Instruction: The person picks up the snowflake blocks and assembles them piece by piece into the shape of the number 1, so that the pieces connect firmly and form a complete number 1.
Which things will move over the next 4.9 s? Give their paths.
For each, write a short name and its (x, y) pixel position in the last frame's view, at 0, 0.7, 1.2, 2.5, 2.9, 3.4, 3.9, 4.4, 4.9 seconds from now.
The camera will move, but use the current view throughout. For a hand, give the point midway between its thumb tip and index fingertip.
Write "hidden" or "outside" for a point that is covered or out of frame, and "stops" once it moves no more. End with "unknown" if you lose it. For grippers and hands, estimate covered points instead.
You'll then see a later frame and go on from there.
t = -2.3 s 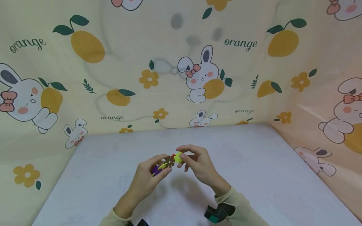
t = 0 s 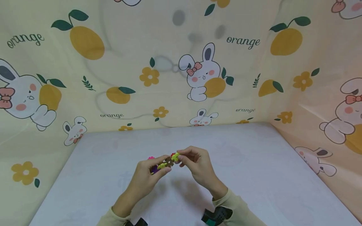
multicolored snowflake block chain: (160, 166) (160, 167) (160, 169) (146, 171) (144, 169) (146, 170) (148, 171) (151, 175) (153, 176)
yellow snowflake block: (175, 156) (174, 157) (173, 160) (161, 154) (158, 153) (160, 155) (162, 156) (163, 155) (164, 157)
pink snowflake block: hidden hidden hidden (160, 168) (160, 168) (160, 169) (165, 172) (182, 150) (181, 150)
left hand: (175, 162) (174, 163) (175, 161) (165, 157) (163, 156) (164, 157) stops
right hand: (180, 155) (179, 155) (176, 158) (172, 163) (163, 168) (162, 170) (167, 169) (184, 148) (183, 149)

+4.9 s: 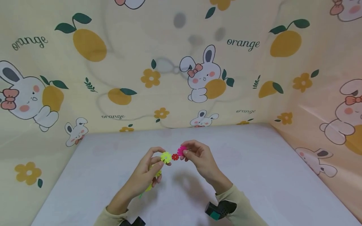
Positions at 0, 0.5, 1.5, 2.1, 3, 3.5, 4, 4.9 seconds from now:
yellow snowflake block: (166, 158) (169, 159) (171, 161) (170, 161) (169, 160) (170, 162) stops
pink snowflake block: (182, 151) (180, 153) (178, 155) (177, 156) (176, 154) (176, 156) stops
left hand: (168, 156) (171, 157) (172, 157) (172, 159) (172, 159) (175, 162) stops
right hand: (184, 149) (183, 151) (181, 154) (181, 156) (180, 154) stops

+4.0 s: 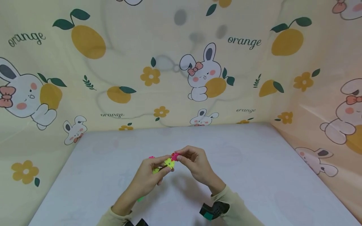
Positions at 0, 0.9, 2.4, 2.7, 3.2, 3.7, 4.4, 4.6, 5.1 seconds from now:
multicolored snowflake block chain: (156, 171) (155, 171) (142, 172) (141, 171) (139, 170) (139, 170) (140, 171) (141, 173) (143, 174)
yellow snowflake block: (169, 163) (168, 163) (150, 150) (147, 149) (145, 148) (145, 148) (145, 148) (147, 150) (148, 154)
pink snowflake block: (175, 156) (174, 157) (152, 143) (149, 142) (147, 140) (147, 141) (148, 141) (148, 143) (149, 146)
pink snowflake block: (152, 158) (152, 158) (152, 158) (152, 158) (152, 158) (152, 161) (153, 163) (153, 166) (167, 154)
left hand: (176, 163) (177, 163) (154, 145) (152, 143) (151, 144) (151, 145) (151, 145) (153, 145) (155, 146)
right hand: (179, 156) (177, 155) (177, 151) (167, 154) (154, 159) (154, 161) (155, 162) (156, 162) (169, 149)

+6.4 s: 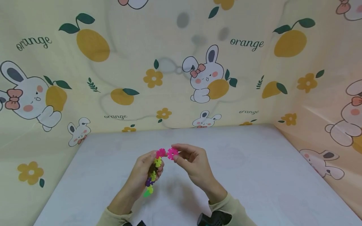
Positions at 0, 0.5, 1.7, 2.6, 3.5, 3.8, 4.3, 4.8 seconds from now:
yellow snowflake block: (158, 162) (160, 163) (162, 164) (164, 168) (164, 168) (163, 168) (164, 168) (161, 166)
pink snowflake block: (161, 153) (163, 154) (165, 156) (168, 160) (168, 163) (169, 163) (169, 162) (165, 158)
left hand: (165, 154) (166, 156) (169, 156) (173, 160) (174, 163) (175, 164) (175, 162) (169, 155)

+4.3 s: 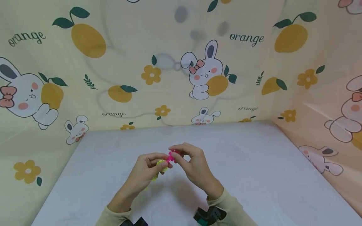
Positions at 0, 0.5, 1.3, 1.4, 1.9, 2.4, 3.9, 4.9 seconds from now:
multicolored snowflake block chain: (154, 178) (151, 179) (150, 177) (150, 177) (149, 176) (149, 176) (154, 183) (152, 188)
yellow snowflake block: (162, 166) (160, 164) (156, 162) (156, 162) (155, 161) (155, 161) (160, 171) (159, 171)
pink snowflake block: (168, 160) (163, 156) (158, 153) (158, 153) (157, 153) (158, 152) (163, 162) (165, 168)
pink snowflake block: (173, 156) (167, 149) (162, 147) (162, 147) (161, 146) (161, 147) (166, 156) (172, 162)
red snowflake block: hidden (176, 155) (176, 155) (176, 155) (176, 155) (180, 161) (183, 149) (184, 150)
left hand: (173, 160) (168, 153) (163, 151) (163, 151) (162, 150) (162, 150) (172, 155) (179, 161)
right hand: (173, 151) (177, 145) (183, 151) (182, 151) (177, 157) (182, 161) (185, 146) (186, 147)

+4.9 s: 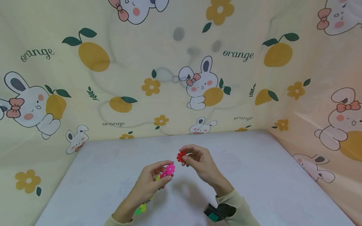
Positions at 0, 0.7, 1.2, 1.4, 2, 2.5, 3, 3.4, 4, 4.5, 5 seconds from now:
multicolored snowflake block chain: (151, 195) (150, 196) (150, 198) (150, 198) (154, 194) (162, 192) (165, 192) (166, 192) (172, 179) (185, 166) (184, 168)
yellow snowflake block: (158, 178) (156, 178) (157, 178) (157, 178) (161, 182) (165, 184) (166, 184) (166, 182) (174, 169) (189, 156) (188, 160)
pink snowflake block: (163, 175) (162, 173) (162, 174) (162, 174) (162, 172) (169, 176) (167, 175) (169, 173) (176, 161) (192, 150) (191, 153)
pink snowflake block: (170, 169) (169, 168) (169, 169) (169, 170) (169, 168) (170, 168) (168, 167) (169, 166) (179, 154) (195, 144) (194, 148)
red snowflake block: (182, 157) (176, 162) (175, 164) (175, 164) (174, 162) (173, 161) (170, 159) (171, 158) (183, 148) (200, 138) (197, 143)
left hand: (177, 168) (176, 169) (176, 169) (176, 169) (176, 167) (176, 167) (174, 169) (171, 170) (177, 169) (183, 180) (184, 185)
right hand: (183, 154) (178, 159) (177, 161) (176, 162) (177, 159) (174, 158) (170, 162) (170, 162) (182, 149) (199, 140) (198, 143)

